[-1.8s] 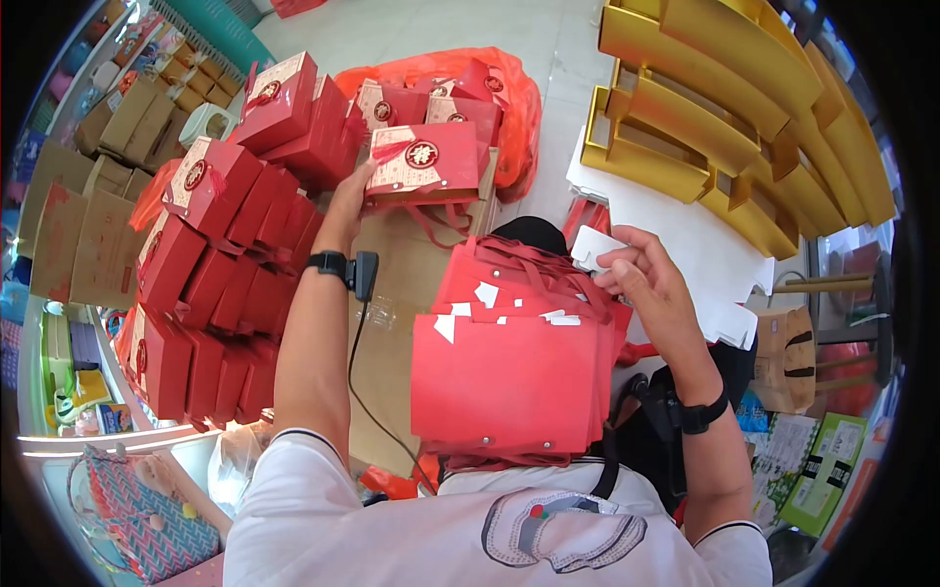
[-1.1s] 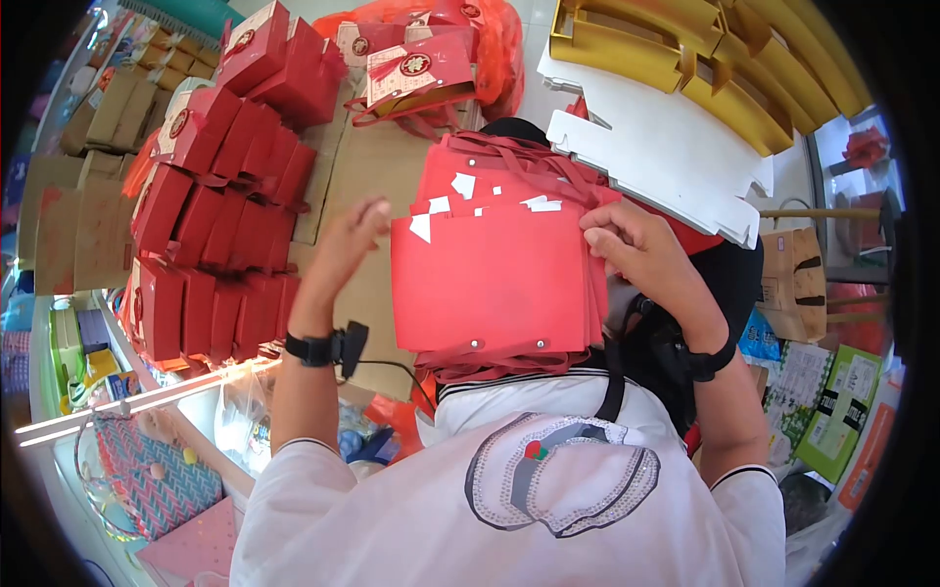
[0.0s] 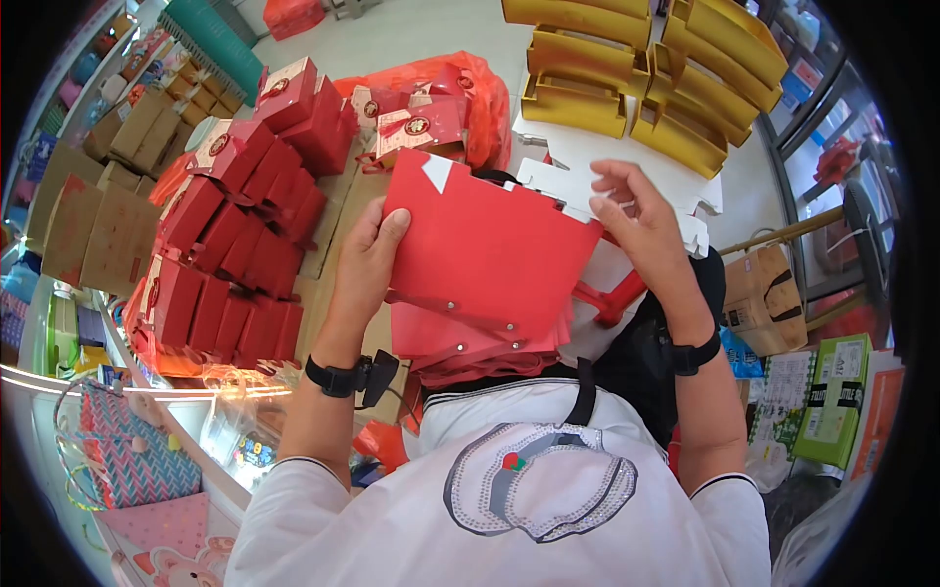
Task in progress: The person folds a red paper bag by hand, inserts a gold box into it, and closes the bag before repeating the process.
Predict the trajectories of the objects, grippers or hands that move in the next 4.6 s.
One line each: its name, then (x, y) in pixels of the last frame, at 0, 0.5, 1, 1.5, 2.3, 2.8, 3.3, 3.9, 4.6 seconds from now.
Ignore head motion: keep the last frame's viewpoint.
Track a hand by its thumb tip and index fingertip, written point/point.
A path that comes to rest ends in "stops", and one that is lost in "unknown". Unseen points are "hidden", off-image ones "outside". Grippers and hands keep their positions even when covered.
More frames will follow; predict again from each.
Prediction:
red paper gift bag with emblem: (485, 249) (517, 279) (540, 290) (493, 205) (627, 161) (628, 176) (642, 182) (654, 186) (631, 170)
left hand: (405, 210)/(414, 203) (465, 223)/(463, 210) (520, 286)/(492, 195) (446, 196)/(448, 185) (559, 93)/(580, 99) (586, 124)/(577, 110) (648, 156)/(626, 148) (650, 179)/(649, 162) (573, 122)/(569, 119)
right hand: (594, 200)/(589, 183) (521, 224)/(529, 205) (540, 263)/(525, 243) (573, 211)/(576, 186) (698, 141)/(693, 123) (690, 155)/(684, 145) (685, 156)/(683, 141) (710, 154)/(686, 140) (689, 162)/(672, 145)

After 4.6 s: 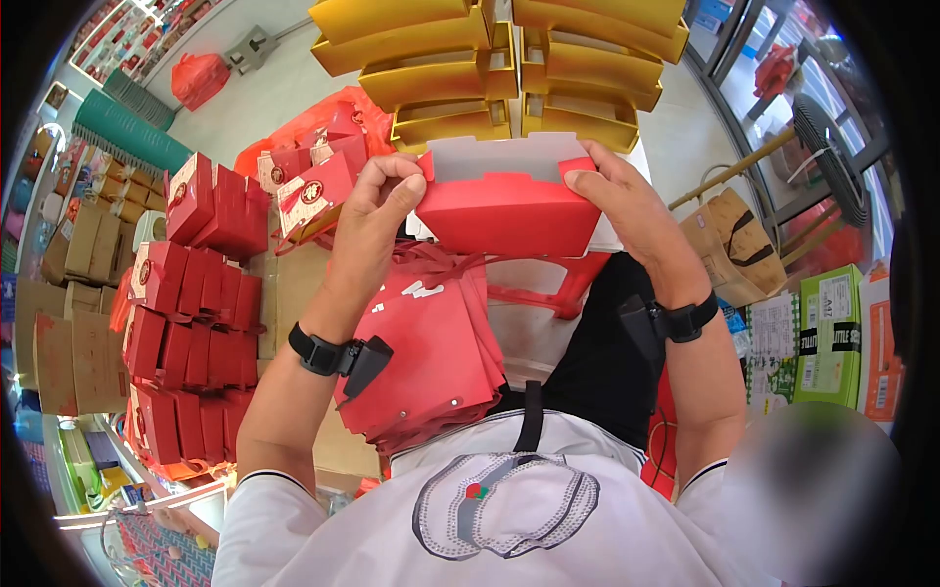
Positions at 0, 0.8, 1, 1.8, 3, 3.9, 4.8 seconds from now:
red paper gift bag with emblem: (507, 203) (511, 202) (512, 201) (518, 206) (572, 180) (616, 214) (516, 245)
gold box tray: (397, 13) (397, 13) (397, 13) (397, 13) (397, 13) outside (375, 215)
left hand: (417, 179)/(415, 174) (448, 168)/(446, 154) (453, 175)/(452, 164) (490, 222)/(475, 146) (510, 255)/(522, 138) (346, 51)/(345, 28) (336, 312)/(346, 297)
right hand: (574, 172)/(558, 147) (571, 142)/(556, 133) (565, 154)/(558, 147) (562, 175)/(537, 155) (635, 240)/(587, 204) (688, 243)/(639, 207) (586, 240)/(551, 214)

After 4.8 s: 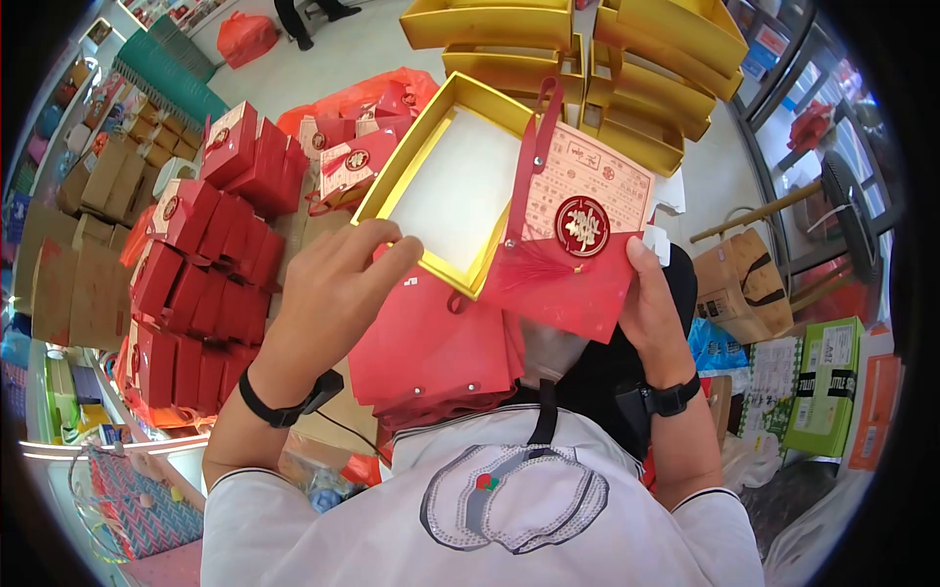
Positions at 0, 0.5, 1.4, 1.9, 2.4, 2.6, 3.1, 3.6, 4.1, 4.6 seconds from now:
red paper gift bag with emblem: (357, 164) (357, 164) (357, 164) (357, 164) (343, 189) (337, 188) (341, 179) stops
red paper gift bag with emblem: (570, 235) (537, 231) (324, 151) (344, 147) (334, 151) (324, 150) stops
red paper gift bag with emblem: (429, 338) (429, 338) (429, 338) (429, 338) (429, 338) (429, 338) (429, 338) (428, 339) (430, 344) (447, 323)
left hand: (391, 265)/(408, 251) (405, 270)/(404, 219) (313, 168)/(332, 167) (331, 180)/(358, 204) (304, 182)/(324, 191) (299, 184)/(317, 188) (334, 299)/(335, 307) (349, 320)/(341, 306) (337, 318)/(346, 301) (372, 251)/(385, 233)
right hand: (633, 241)/(601, 215) (598, 239)/(561, 234) (393, 135)/(403, 150) (366, 129)/(383, 154) (345, 139)/(368, 158) (339, 142)/(366, 157) (399, 200)/(411, 211) (498, 277)/(496, 288) (510, 295)/(510, 289) (437, 290)/(424, 265)

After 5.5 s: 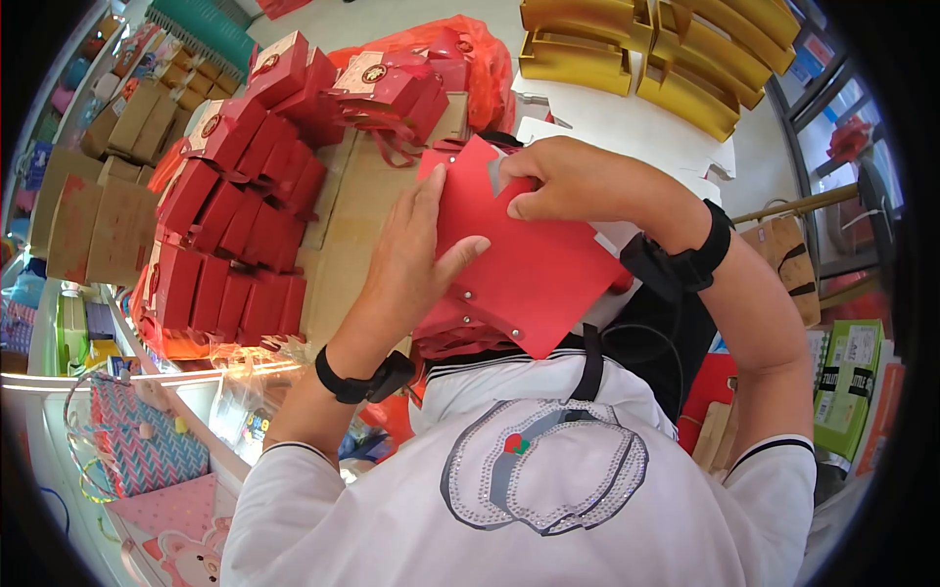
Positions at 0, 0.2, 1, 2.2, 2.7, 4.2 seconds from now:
red paper gift bag with emblem: (517, 252) (522, 245) (495, 135) (658, 132) (652, 146) (662, 144)
left hand: (483, 245)/(439, 165) (489, 238)/(439, 152) (433, 114)/(442, 103) (605, 46)/(603, 45) (635, 90)/(613, 70) (636, 78)/(635, 66)
right hand: (517, 205)/(520, 196) (515, 195)/(515, 188) (589, 147)/(576, 127) (720, 143)/(722, 105) (720, 136)/(713, 116) (734, 120)/(714, 105)

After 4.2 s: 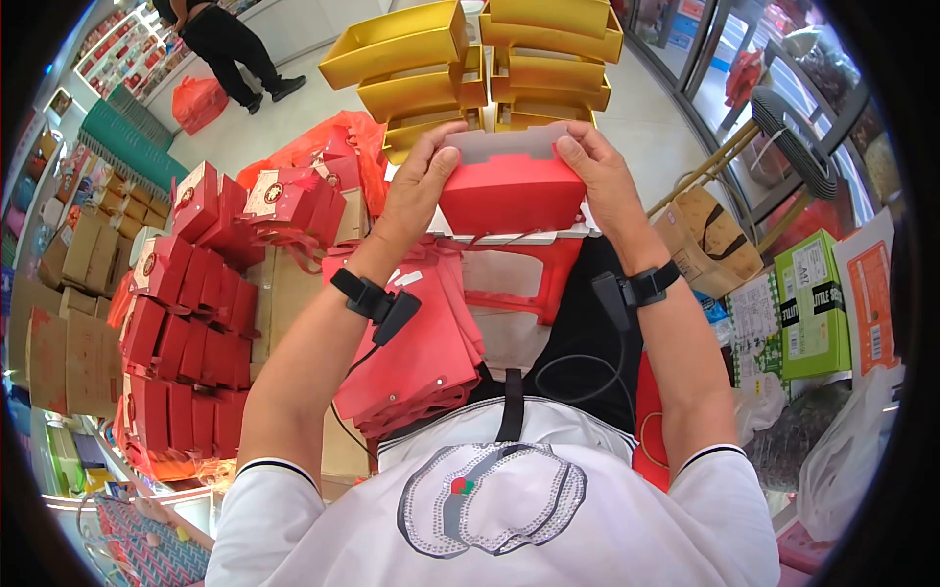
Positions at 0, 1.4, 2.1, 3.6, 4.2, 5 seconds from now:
red paper gift bag with emblem: (511, 188) (568, 168) (651, 194) (586, 230) (525, 237) (274, 195)
gold box tray: (548, 15) (548, 15) outside (465, 210) (408, 233) hidden
left hand: (454, 145)/(462, 129) (530, 208)/(510, 127) (534, 15)/outside (407, 285)/(431, 268) (384, 280)/(380, 228) (253, 219)/(269, 218)
right hand: (564, 136)/(549, 129) (667, 159)/(626, 160) (713, 205)/(682, 181) (633, 205)/(596, 201) (578, 210)/(549, 209) (417, 181)/(411, 202)

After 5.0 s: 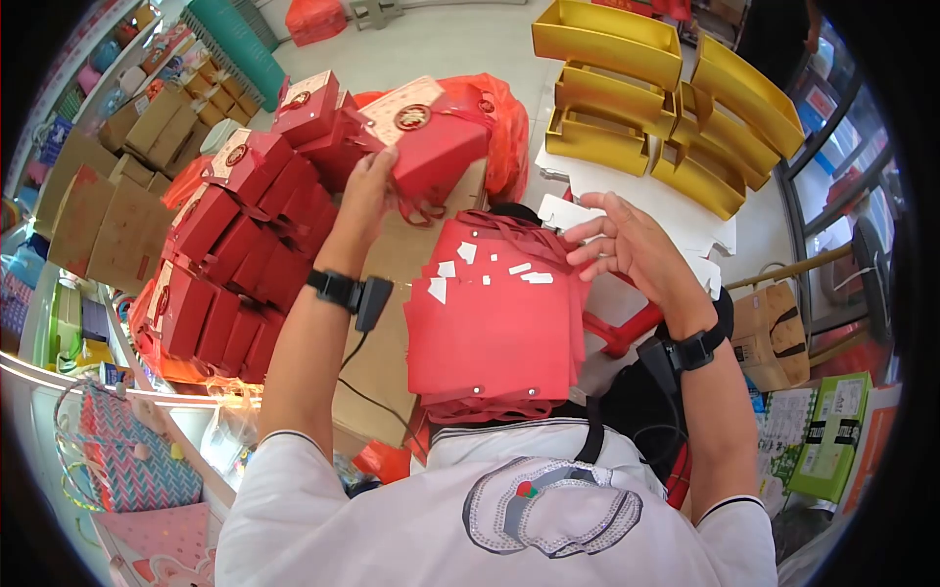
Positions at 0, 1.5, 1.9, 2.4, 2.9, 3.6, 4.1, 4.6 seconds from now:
red paper gift bag with emblem: (423, 132) (403, 121) stops
red paper gift bag with emblem: (489, 338) (496, 337) (496, 343) (524, 320) (577, 317) (616, 302) (650, 336) (620, 241)
left hand: (390, 148)/(403, 153) (427, 297)/(409, 270) (421, 292)/(411, 269) (454, 241)/(463, 227) (572, 221)/(578, 205) (593, 286)/(588, 194) (622, 320)/(611, 251) (576, 235)/(582, 216)
right hand: (612, 191)/(581, 203) (585, 312)/(575, 307) (587, 313)/(581, 306) (640, 268)/(630, 241) (607, 274)/(616, 261) (655, 272)/(660, 277) (686, 261)/(689, 242) (686, 264)/(676, 233)

